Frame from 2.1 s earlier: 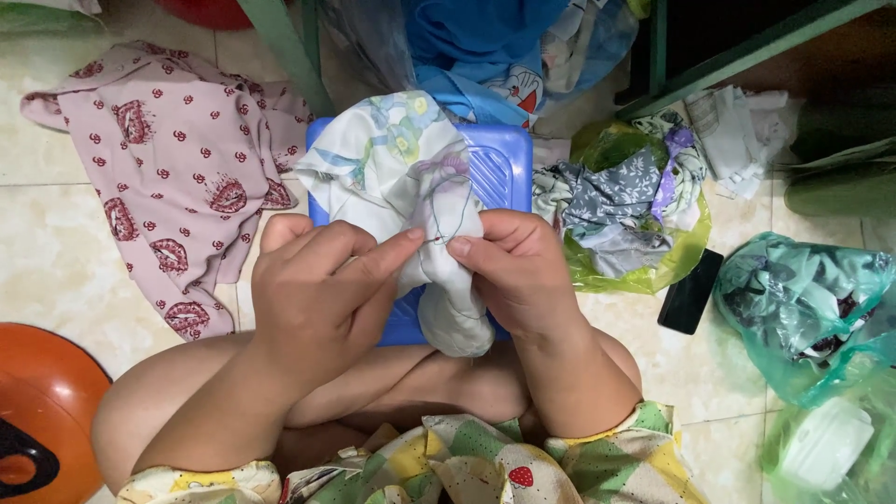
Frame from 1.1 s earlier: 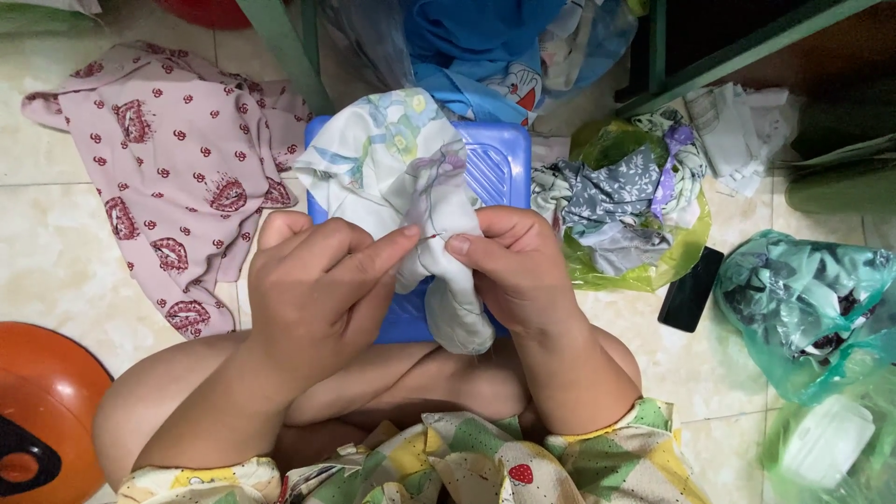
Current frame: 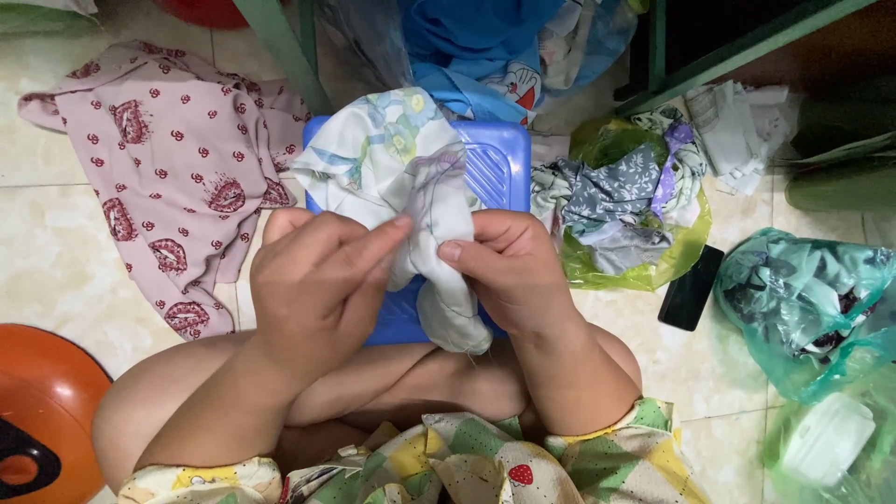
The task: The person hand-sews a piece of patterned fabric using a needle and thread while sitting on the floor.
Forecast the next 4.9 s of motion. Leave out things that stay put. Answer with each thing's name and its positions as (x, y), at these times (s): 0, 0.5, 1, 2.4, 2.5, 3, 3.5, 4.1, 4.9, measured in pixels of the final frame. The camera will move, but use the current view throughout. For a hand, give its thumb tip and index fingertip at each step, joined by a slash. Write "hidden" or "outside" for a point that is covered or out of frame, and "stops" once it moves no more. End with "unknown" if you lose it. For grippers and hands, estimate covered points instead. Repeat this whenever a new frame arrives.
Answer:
sewing needle with thread: (417, 216) (428, 246) (427, 241) (213, 86) (249, 111) (428, 234) (413, 207) (427, 243) hidden
left hand: (389, 249)/(410, 226) (387, 269)/(417, 243) (386, 260)/(417, 234) (197, 131)/(194, 94) (253, 167)/(265, 128) (393, 260)/(417, 227) (389, 241)/(402, 211) (388, 267)/(415, 234) (246, 176)/(248, 133)
right hand: (452, 254)/(439, 236) (462, 250)/(450, 232) (461, 248)/(450, 233) (476, 233)/(463, 213) (474, 233)/(458, 212) (475, 238)/(451, 237) (465, 243)/(449, 249) (470, 243)/(453, 242) (462, 251)/(448, 243)

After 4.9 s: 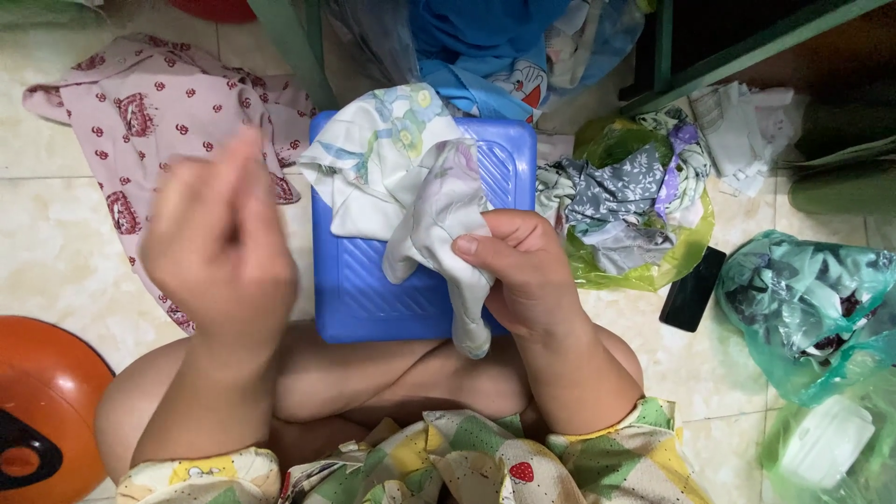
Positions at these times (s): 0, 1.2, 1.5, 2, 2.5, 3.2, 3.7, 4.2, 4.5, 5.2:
sewing needle with thread: hidden (365, 190) (398, 229) (195, 81) (173, 58) (425, 230) (423, 231) (421, 232) (427, 229) (430, 231)
left hand: (250, 170)/(253, 126) (348, 223)/(355, 195) (380, 259)/(392, 231) (197, 121)/(184, 79) (158, 79)/(162, 52) (386, 253)/(413, 222) (318, 199)/(329, 164) (382, 261)/(409, 228) (388, 253)/(415, 220) (333, 216)/(339, 201)
right hand: (467, 248)/(453, 240) (460, 228)/(449, 223) (416, 247)/(406, 230) (439, 257)/(431, 242) (502, 239)/(478, 220) (482, 245)/(459, 239) stops

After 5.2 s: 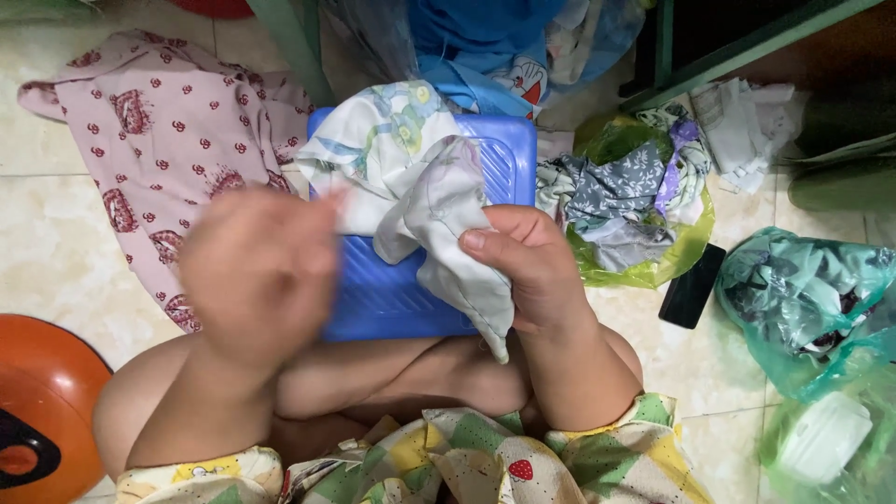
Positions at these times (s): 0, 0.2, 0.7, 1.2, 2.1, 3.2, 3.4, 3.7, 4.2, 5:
left hand: (333, 216)/(339, 200) (386, 256)/(417, 225) (325, 211)/(337, 175) (394, 261)/(421, 231) (342, 223)/(357, 204) (308, 212)/(316, 172) (384, 256)/(414, 225) (392, 254)/(421, 226) (358, 234)/(387, 211) (394, 255)/(421, 225)
right hand: (476, 245)/(453, 238) (477, 243)/(455, 236) (468, 247)/(456, 231) (474, 239)/(455, 229) (471, 239)/(453, 227) (473, 241)/(458, 230) (474, 240)/(458, 225) (468, 242)/(449, 226) (470, 238)/(455, 229) (459, 252)/(449, 228)

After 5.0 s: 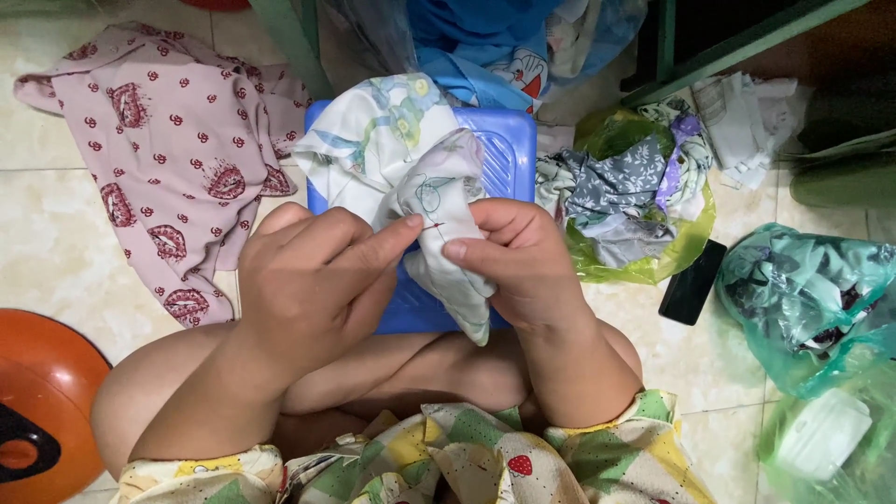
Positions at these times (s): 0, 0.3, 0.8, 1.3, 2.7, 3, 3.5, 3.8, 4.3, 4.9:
sewing needle with thread: (433, 227) (428, 224) (422, 228) (416, 232) (425, 230) (409, 196) (416, 229) (428, 232) (255, 113) (433, 232)
left hand: (391, 253)/(418, 223) (387, 251)/(416, 221) (369, 230)/(387, 190) (372, 256)/(405, 230) (382, 257)/(411, 228) (377, 235)/(400, 200) (374, 249)/(406, 225) (384, 254)/(413, 229) (245, 150)/(241, 116) (391, 253)/(421, 228)

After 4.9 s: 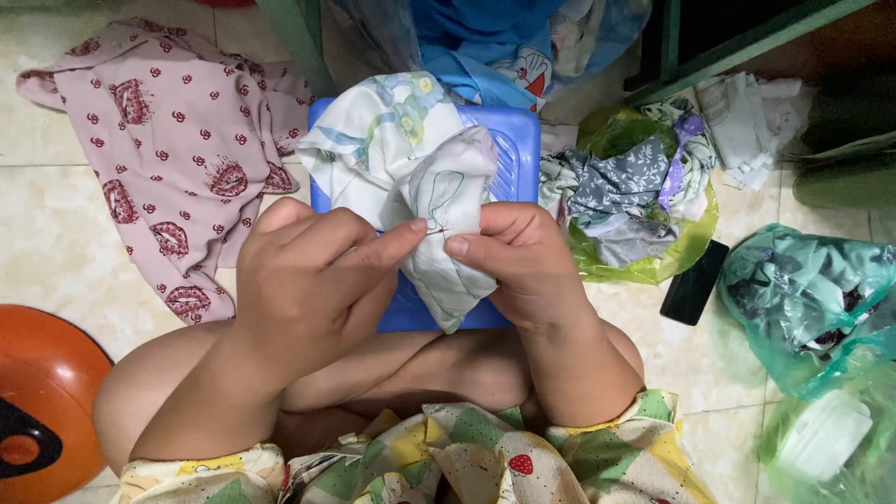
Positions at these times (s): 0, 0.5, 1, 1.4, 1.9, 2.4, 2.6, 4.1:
white floral patterned fabric: (414, 181) (415, 181) (413, 182) (415, 181) (414, 183) (411, 201) (416, 193) (416, 186)
sewing needle with thread: (435, 231) (433, 231) (431, 231) (433, 235) (438, 237) (190, 81) hidden (255, 95)
left hand: (394, 252)/(424, 227) (343, 212)/(358, 194) (387, 251)/(420, 227) (389, 254)/(421, 233) (396, 257)/(428, 237) (204, 126)/(190, 85) (280, 168)/(286, 138) (256, 134)/(249, 93)
right hand: (457, 248)/(445, 232) (462, 249)/(448, 229) (453, 254)/(439, 238) (462, 248)/(447, 228) (452, 255)/(435, 234) (444, 281)/(432, 261) (460, 247)/(446, 225) (464, 240)/(452, 225)

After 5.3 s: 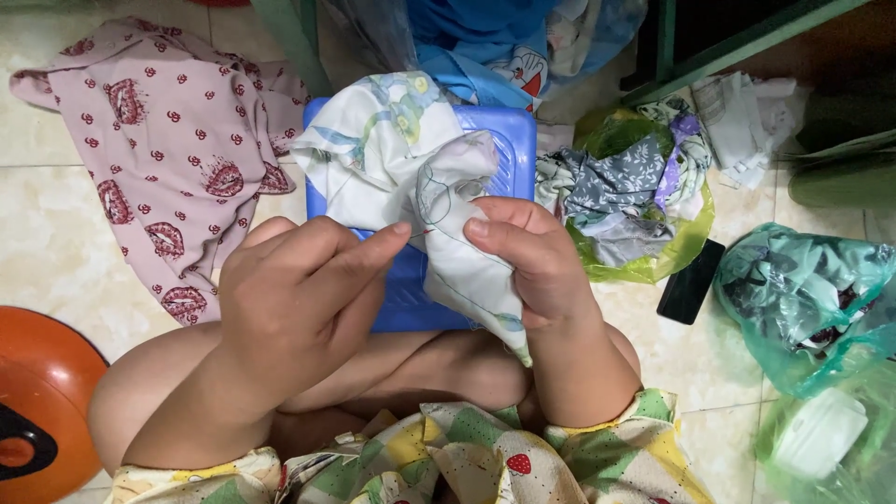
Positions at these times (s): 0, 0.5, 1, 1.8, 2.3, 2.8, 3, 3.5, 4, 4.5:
sewing needle with thread: (420, 232) (422, 230) (424, 227) (228, 94) (427, 225) (296, 144) (236, 107) (429, 224) (218, 97) (433, 226)
left hand: (378, 262)/(407, 226) (324, 198)/(336, 166) (385, 256)/(413, 222) (228, 128)/(218, 83) (387, 253)/(415, 219) (288, 169)/(292, 130) (233, 148)/(231, 102) (391, 251)/(419, 218) (222, 141)/(207, 89) (389, 252)/(419, 220)
right hand: (480, 232)/(452, 220) (465, 252)/(449, 231) (480, 234)/(458, 230) (475, 236)/(460, 234) (478, 230)/(456, 224) (471, 235)/(454, 232) (477, 231)/(459, 228) (475, 228)/(456, 224) (470, 233)/(458, 227) (476, 228)/(455, 220)

